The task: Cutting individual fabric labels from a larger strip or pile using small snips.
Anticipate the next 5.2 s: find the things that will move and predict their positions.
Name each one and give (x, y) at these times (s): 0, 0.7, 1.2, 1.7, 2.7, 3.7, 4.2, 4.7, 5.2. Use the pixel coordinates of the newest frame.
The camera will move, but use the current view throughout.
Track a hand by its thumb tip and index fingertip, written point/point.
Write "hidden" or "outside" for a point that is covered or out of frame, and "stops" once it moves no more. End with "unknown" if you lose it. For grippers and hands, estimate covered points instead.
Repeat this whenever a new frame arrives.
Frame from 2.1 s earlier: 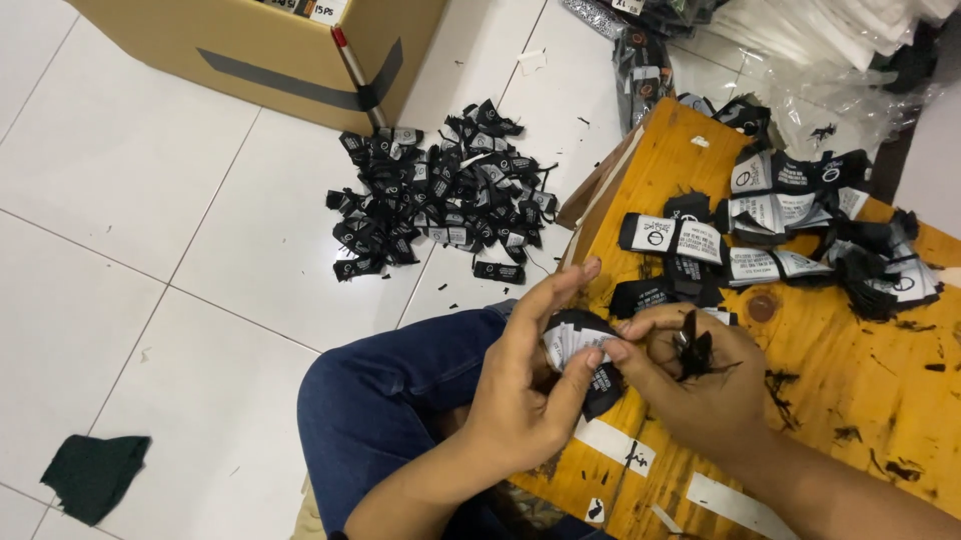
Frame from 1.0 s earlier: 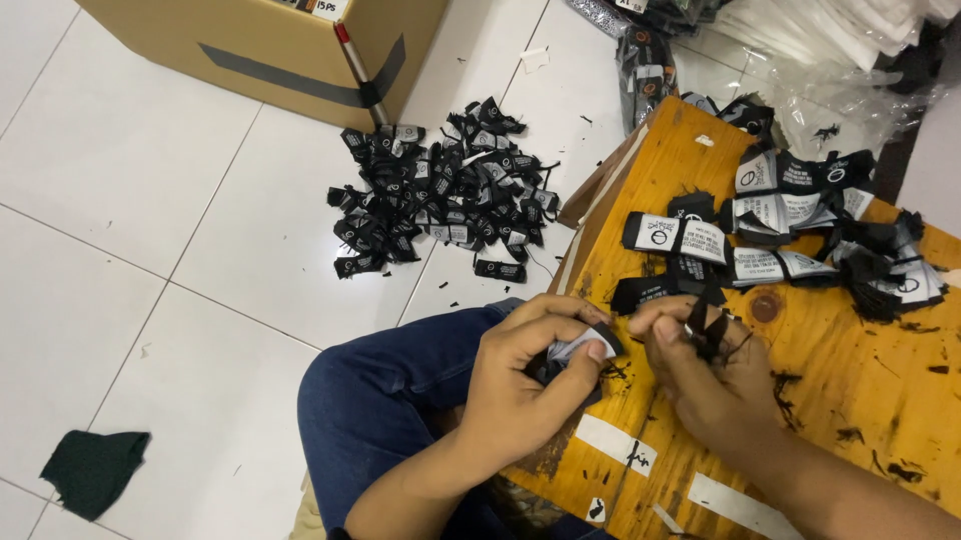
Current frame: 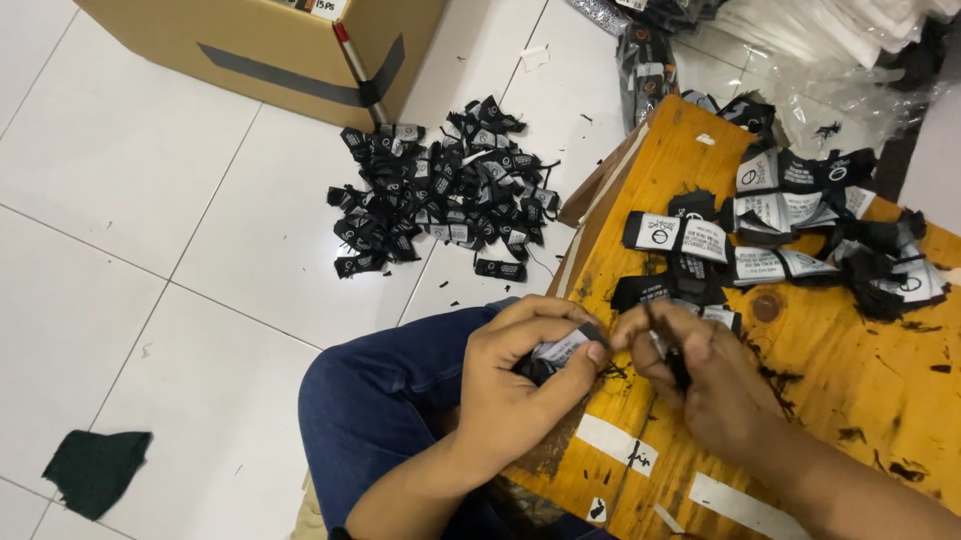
bundle of black and white fabric labels: (562, 353) (555, 347) (558, 343) (558, 345) (567, 351) (591, 354) (583, 348) (596, 365) (587, 351)
small black thread snips: (673, 360) (614, 342) (612, 339) (612, 339) (618, 344) (681, 357) (683, 336) (692, 352) (680, 338)
left hand: (596, 359)/(595, 344) (586, 350)/(586, 348) (589, 347)/(591, 348) (591, 349)/(593, 346) (600, 355)/(602, 350) (574, 335)/(614, 316) (590, 348)/(572, 267) (584, 345)/(610, 331) (609, 357)/(617, 354)
right hand: (695, 335)/(616, 345) (625, 339)/(629, 393) (623, 335)/(633, 395) (621, 334)/(630, 394) (628, 331)/(624, 392) (612, 372)/(614, 348) (610, 358)/(626, 335) (620, 363)/(623, 347) (616, 350)/(620, 333)

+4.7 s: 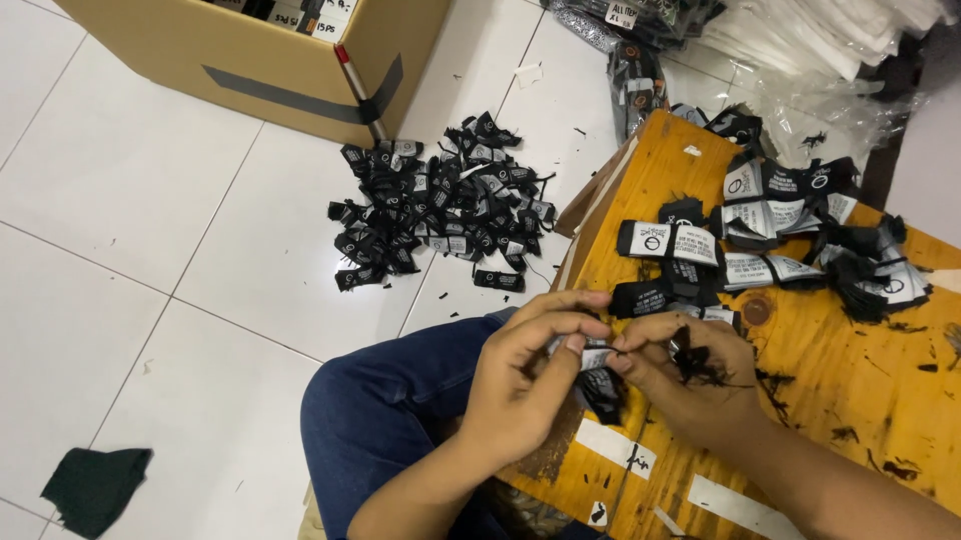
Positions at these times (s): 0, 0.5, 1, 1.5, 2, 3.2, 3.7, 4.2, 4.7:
bundle of black and white fabric labels: (592, 368) (583, 354) (581, 352) (581, 355) (585, 365) (574, 366) (557, 357) stops
small black thread snips: (685, 354) (673, 341) (678, 332) (683, 326) (684, 320) (693, 298) (609, 343) stops
left hand: (579, 347)/(604, 334) (603, 359)/(611, 356) (600, 360)/(603, 358) (600, 362)/(603, 361) (606, 360)/(610, 364) (592, 358)/(602, 363) (584, 357)/(581, 353) stops
right hand: (615, 366)/(618, 350) (611, 354)/(614, 337) (620, 344)/(612, 330) (635, 331)/(618, 324) (629, 331)/(622, 326) (665, 306)/(651, 334) (625, 328)/(618, 380) (619, 334)/(632, 388) (616, 335)/(636, 389)

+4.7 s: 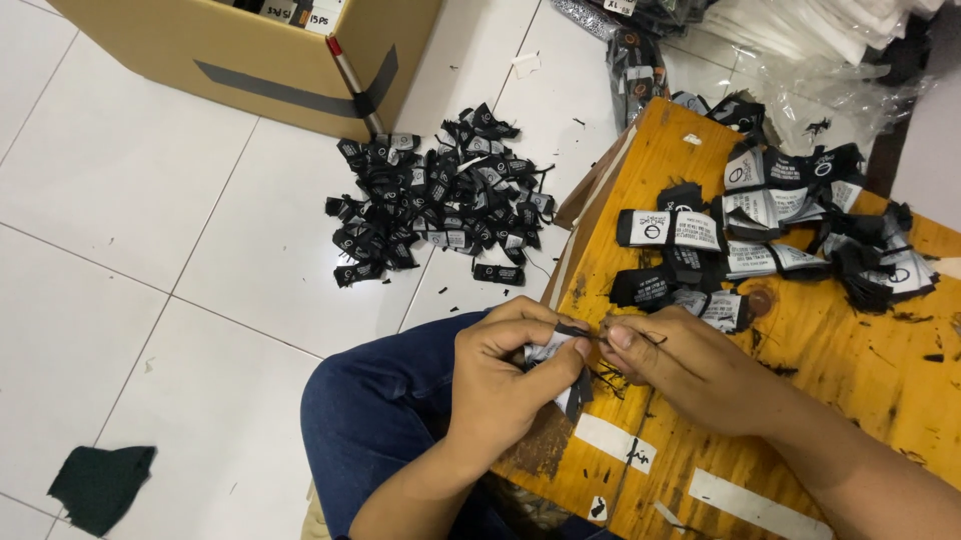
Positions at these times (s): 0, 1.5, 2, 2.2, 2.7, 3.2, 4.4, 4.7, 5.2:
bundle of black and white fabric labels: (554, 355) (564, 362) (564, 360) (565, 361) (566, 362) (574, 355) (585, 336) (596, 356) (599, 367)
small black thread snips: (599, 337) (601, 342) (603, 340) (603, 340) (602, 340) (656, 307) (674, 314) (672, 318) (671, 326)
left hand: (583, 352)/(583, 345) (594, 364)/(593, 357) (595, 364)/(595, 355) (595, 365)/(594, 355) (599, 364)/(592, 359) (590, 353)/(601, 338) (573, 328)/(568, 268) (594, 342)/(606, 322) (604, 357)/(611, 351)
right hand: (613, 330)/(633, 385) (613, 332)/(635, 387) (616, 330)/(638, 386) (614, 331)/(631, 384) (611, 332)/(638, 386) (637, 325)/(619, 326) (613, 340)/(624, 325) (612, 344)/(619, 329) (614, 350)/(610, 331)

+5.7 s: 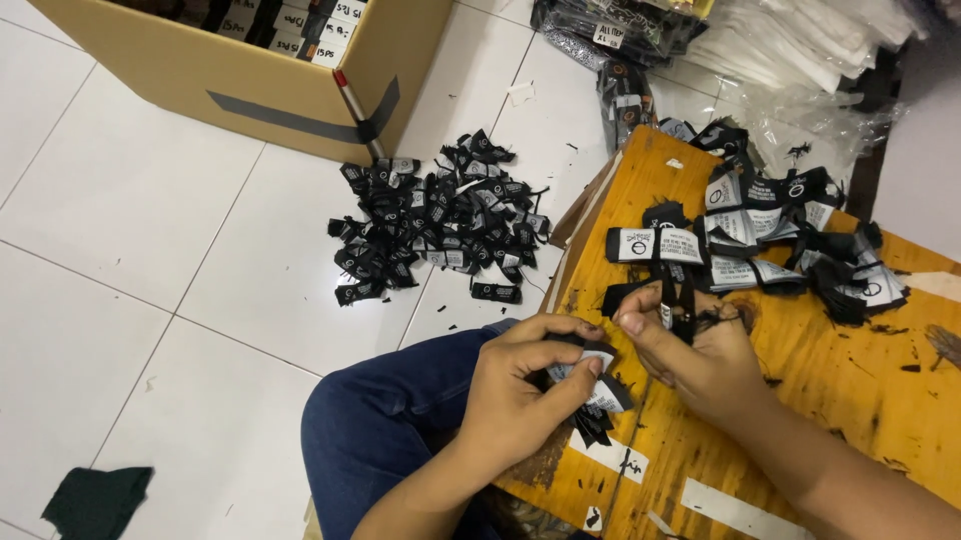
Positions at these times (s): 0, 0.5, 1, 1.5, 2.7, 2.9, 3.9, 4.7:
bundle of black and white fabric labels: (589, 378) (578, 375) (537, 370) (535, 365) (539, 365) (539, 364) (542, 369) (545, 373)
small black thread snips: (677, 305) (674, 310) (587, 346) (583, 344) (584, 341) (584, 340) (587, 344) (587, 348)
left hand: (596, 371)/(598, 371) (585, 364)/(590, 360) (567, 363)/(561, 354) (564, 359)/(565, 350) (566, 356)/(567, 349) (565, 357)/(568, 348) (572, 361)/(573, 352) (578, 366)/(580, 357)
right hand: (631, 321)/(621, 325) (683, 299)/(637, 330) (610, 337)/(605, 388) (600, 341)/(608, 397) (599, 337)/(617, 396) stops

